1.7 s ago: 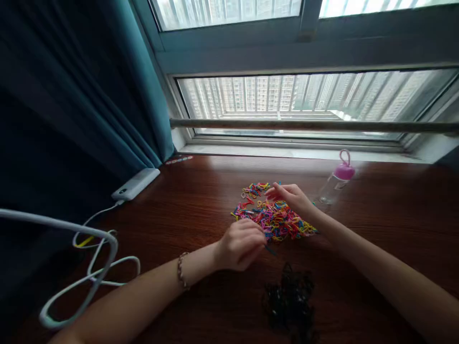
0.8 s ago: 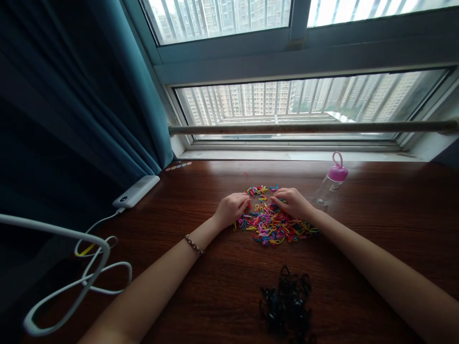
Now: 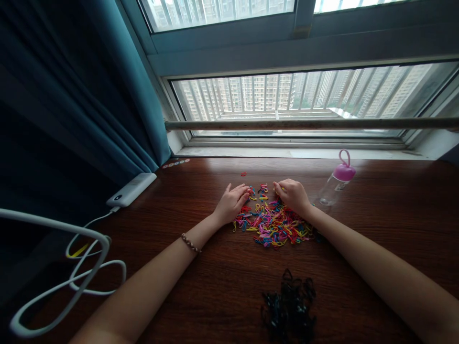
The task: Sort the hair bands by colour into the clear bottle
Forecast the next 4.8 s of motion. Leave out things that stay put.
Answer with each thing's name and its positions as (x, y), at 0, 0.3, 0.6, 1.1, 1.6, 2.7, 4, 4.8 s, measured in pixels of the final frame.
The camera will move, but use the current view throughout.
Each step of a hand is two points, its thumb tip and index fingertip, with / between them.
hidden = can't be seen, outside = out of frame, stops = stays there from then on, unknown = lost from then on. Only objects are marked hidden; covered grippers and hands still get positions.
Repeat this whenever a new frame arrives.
left hand: (248, 195)/(252, 190) (233, 184)/(238, 188) (228, 181)/(232, 184) (239, 191)/(241, 187) (242, 194)/(243, 192) (250, 179)/(252, 174) (258, 189)/(258, 178) (247, 201)/(246, 211)
right hand: (275, 184)/(279, 194) (267, 194)/(260, 190) (271, 187)/(269, 193) (263, 195)/(258, 197) (261, 188)/(259, 180) (298, 327)/(295, 337) outside/(307, 342) (268, 202)/(269, 212)

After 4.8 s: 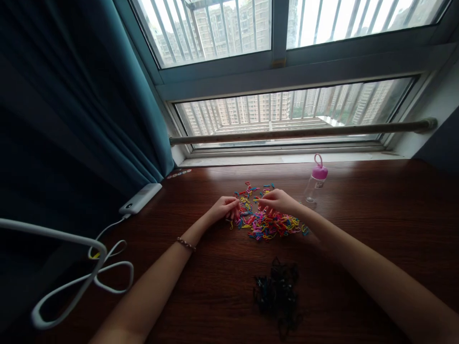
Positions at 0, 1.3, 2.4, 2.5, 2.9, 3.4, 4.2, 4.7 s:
left hand: (241, 201)/(240, 211) (228, 190)/(234, 192) (252, 228)/(265, 218) (254, 226)/(265, 216) (239, 197)/(244, 197) (250, 224)/(259, 221) (248, 202)/(255, 213) (241, 199)/(248, 198)
right hand: (257, 200)/(260, 210) (266, 187)/(271, 198) (277, 168)/(267, 182) (280, 167)/(270, 180) (271, 175)/(262, 194) (274, 171)/(266, 194) (276, 171)/(273, 191) (274, 173)/(269, 187)

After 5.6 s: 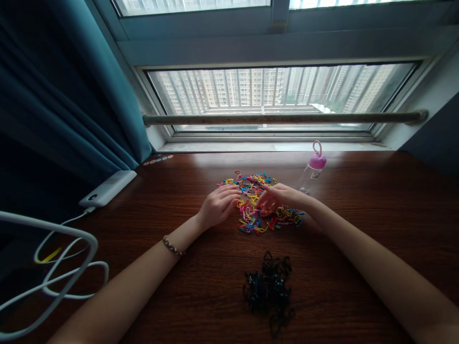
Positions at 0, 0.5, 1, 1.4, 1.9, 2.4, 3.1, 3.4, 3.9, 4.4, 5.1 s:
pile of colourful hair bands: (259, 203) (256, 198) (256, 200) (253, 195) (255, 199) stops
left hand: (236, 203)/(243, 200) (248, 230)/(266, 224) (231, 197)/(241, 191) (248, 232)/(263, 228) (233, 194)/(236, 189) (237, 194)/(235, 184) (221, 194)/(213, 194) (231, 199)/(226, 205) (220, 182)/(223, 184) (226, 188)/(224, 179) (239, 241)/(246, 189)
right hand: (264, 186)/(259, 206) (275, 177)/(277, 198) (270, 211)/(262, 216) (278, 196)/(283, 207) (273, 193)/(269, 196) (279, 197)/(283, 198) (293, 198)/(290, 196) (291, 198)/(287, 195) (293, 196)/(289, 196) (282, 201)/(283, 196) (274, 193)/(272, 191)

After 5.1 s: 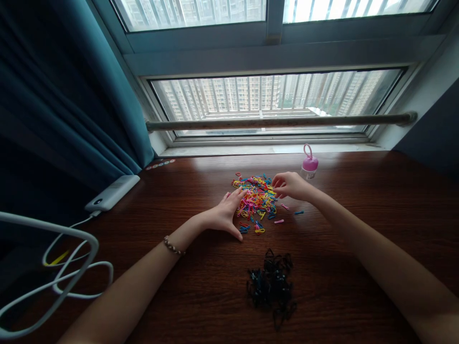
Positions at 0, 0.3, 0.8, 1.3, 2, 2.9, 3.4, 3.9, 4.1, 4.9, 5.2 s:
clear bottle with pink lid: (307, 172) (292, 183) (281, 207) (312, 176) (326, 176) stops
right hand: (274, 192)/(272, 191) (296, 177)/(306, 176) (282, 218)/(264, 202) (307, 172)/(303, 157) (319, 186)/(321, 173) (287, 212)/(290, 210) (261, 199)/(260, 200) (263, 207)/(261, 210) (268, 188)/(267, 189) (255, 207)/(247, 197) (271, 179)/(268, 175)

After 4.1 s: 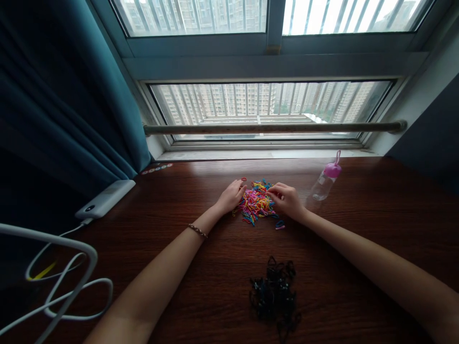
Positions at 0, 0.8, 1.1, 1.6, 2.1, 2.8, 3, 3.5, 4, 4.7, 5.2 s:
pile of colourful hair bands: (257, 202) (253, 206) (266, 204) (272, 205) (270, 205) (266, 208) (269, 208) (271, 207) (273, 208) (274, 209) (277, 222)
left hand: (246, 188)/(246, 183) (250, 187)/(254, 192) (252, 222)/(256, 199) (266, 194)/(267, 190) (249, 189)/(252, 190) (248, 232)/(247, 205) (258, 223)/(254, 207) (255, 180)/(253, 175) (261, 191)/(262, 189) (259, 186)/(258, 187) (260, 236)/(263, 233)
right hand: (269, 194)/(267, 195) (256, 214)/(249, 203) (272, 185)/(269, 181) (284, 177)/(281, 176) (286, 182)/(279, 182) (285, 207)/(279, 206) (281, 225)/(283, 223) (288, 198)/(286, 191) (288, 206)/(283, 197) (305, 210)/(300, 210) (299, 245)/(296, 249)

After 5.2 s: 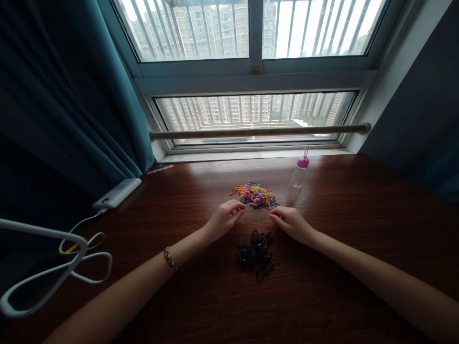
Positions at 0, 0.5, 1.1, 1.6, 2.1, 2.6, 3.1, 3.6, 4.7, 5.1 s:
clear bottle with pink lid: (299, 175) (299, 175) (299, 175) (299, 175) (299, 175) (299, 175) (300, 173) (279, 191) (250, 211) (255, 207)
left hand: (243, 211)/(247, 210) (254, 233)/(261, 228) (256, 239)/(264, 239) (255, 235)/(260, 238) (240, 214)/(244, 219) (242, 215)/(245, 220) (243, 216)/(245, 221) (253, 225)/(252, 212) (230, 209)/(237, 236) (243, 224)/(243, 208)
right hand: (272, 216)/(271, 220) (267, 243)/(258, 243) (267, 239)/(260, 242) (267, 241)/(262, 242) (277, 219)/(275, 228) (282, 209)/(282, 219) (295, 168)/(315, 152) (278, 194)/(286, 171) (275, 216)/(268, 196) (272, 206)/(268, 197)

